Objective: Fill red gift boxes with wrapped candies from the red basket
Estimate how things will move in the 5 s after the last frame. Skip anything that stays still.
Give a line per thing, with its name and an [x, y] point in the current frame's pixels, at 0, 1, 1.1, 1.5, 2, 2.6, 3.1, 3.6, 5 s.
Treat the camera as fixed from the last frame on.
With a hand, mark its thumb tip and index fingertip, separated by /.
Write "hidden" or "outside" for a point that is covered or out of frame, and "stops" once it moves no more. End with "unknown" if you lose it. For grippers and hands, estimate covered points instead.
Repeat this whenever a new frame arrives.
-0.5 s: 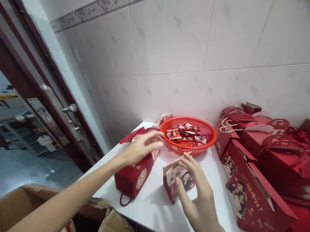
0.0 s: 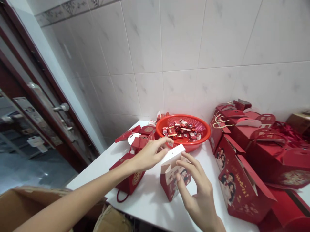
red and cream gift box with cartoon couple: [174, 175] [180, 172] stops
handful of red wrapped candies: hidden hidden hidden [184, 132] [182, 129] [181, 126] [181, 127] [177, 132] [179, 128]
right hand: [182, 175]/[177, 164] [203, 165]/[202, 159] [204, 166]/[202, 159] [204, 164]/[203, 160] [203, 164]/[202, 159] stops

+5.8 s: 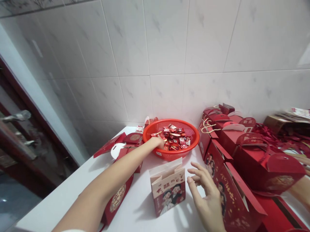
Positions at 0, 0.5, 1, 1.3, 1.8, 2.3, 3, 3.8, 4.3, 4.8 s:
red and cream gift box with cartoon couple: [168, 189] [168, 189] [168, 189] [168, 189] [168, 189] [168, 189] [167, 201] [169, 192] stops
handful of red wrapped candies: [163, 144] [166, 147] [169, 148] [168, 147] [169, 141] [169, 139] [175, 163] [169, 161] [171, 164] hidden
left hand: [163, 154]/[163, 149] [170, 155]/[168, 154] [173, 155]/[175, 152] [174, 154]/[174, 156] [180, 134]/[177, 142] [175, 131]/[182, 139] [190, 150]/[184, 163] [179, 157]/[166, 166] [173, 170]/[174, 177] [176, 177]/[182, 170]
right hand: [191, 177]/[188, 173] [190, 177]/[187, 173] [189, 177]/[186, 175] [189, 177]/[186, 175] [189, 177]/[186, 176] [182, 190]/[181, 169] [180, 187]/[176, 178] [182, 183]/[178, 175] stops

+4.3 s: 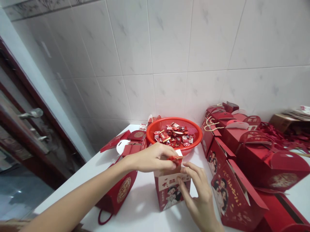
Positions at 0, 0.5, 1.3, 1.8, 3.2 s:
red and cream gift box with cartoon couple: [172, 186] [173, 186] [173, 179] [174, 179] [176, 188]
handful of red wrapped candies: [174, 159] hidden hidden hidden [170, 187]
left hand: [176, 165]/[177, 172] [179, 171]/[185, 165] [171, 149]/[174, 149] [178, 133]/[174, 136] unknown
right hand: [184, 178]/[181, 171] [185, 179]/[181, 170] [187, 178]/[185, 168] [189, 177]/[186, 167] [182, 195]/[193, 165]

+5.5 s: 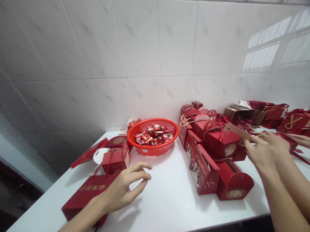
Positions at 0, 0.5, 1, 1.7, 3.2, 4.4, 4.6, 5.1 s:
dark red gift box with gold emblem and rope handles: [90, 195] [90, 195] [101, 206] [133, 180] [152, 176] [148, 173] stops
small light red gift box with white flap: [116, 159] [116, 159] [116, 163] [120, 148] stops
flat red patterned box: [90, 153] [90, 153] [91, 156] [97, 158] stops
left hand: [143, 178]/[150, 182] [126, 165]/[132, 168] [110, 201]/[108, 183] [125, 208]/[138, 155] [140, 188]/[149, 153] [151, 150]/[161, 143] [151, 151]/[154, 148] [161, 134]/[156, 136]

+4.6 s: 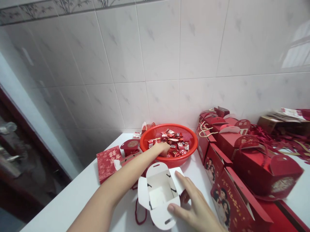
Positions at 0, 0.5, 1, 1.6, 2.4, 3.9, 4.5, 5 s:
dark red gift box with gold emblem and rope handles: [161, 195] [161, 195] [163, 194] [162, 195] [164, 192] [170, 187] stops
bunch of red wrapped candies: hidden [169, 144] [173, 142] [178, 153] [172, 142] [171, 185] stops
left hand: [164, 161]/[167, 158] [176, 143]/[171, 144] [184, 138]/[179, 142] [178, 159]/[182, 161] [177, 139]/[181, 141] [164, 145]/[167, 147] [178, 149]/[181, 151] [181, 137]/[182, 140]
right hand: [171, 204]/[174, 173] [172, 205]/[173, 173] [171, 204]/[173, 174] [171, 205]/[172, 174] [173, 200]/[175, 169] [177, 194]/[181, 166] stops

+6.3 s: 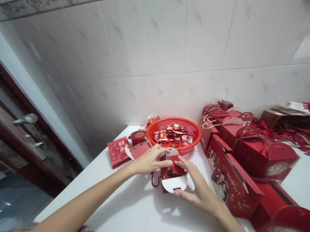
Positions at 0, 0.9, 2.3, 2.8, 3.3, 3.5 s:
dark red gift box with gold emblem and rope handles: [173, 173] [176, 176] outside hidden hidden hidden
small light red gift box with white flap: [140, 151] [140, 151] [140, 151] [140, 151] [140, 151] [141, 160]
left hand: [172, 162]/[172, 152] [172, 167]/[173, 163] [156, 139]/[159, 142] [126, 134]/[127, 133] [132, 144]/[134, 146] [136, 143]/[138, 143]
right hand: [175, 189]/[178, 157] [182, 171]/[182, 158] outside unknown

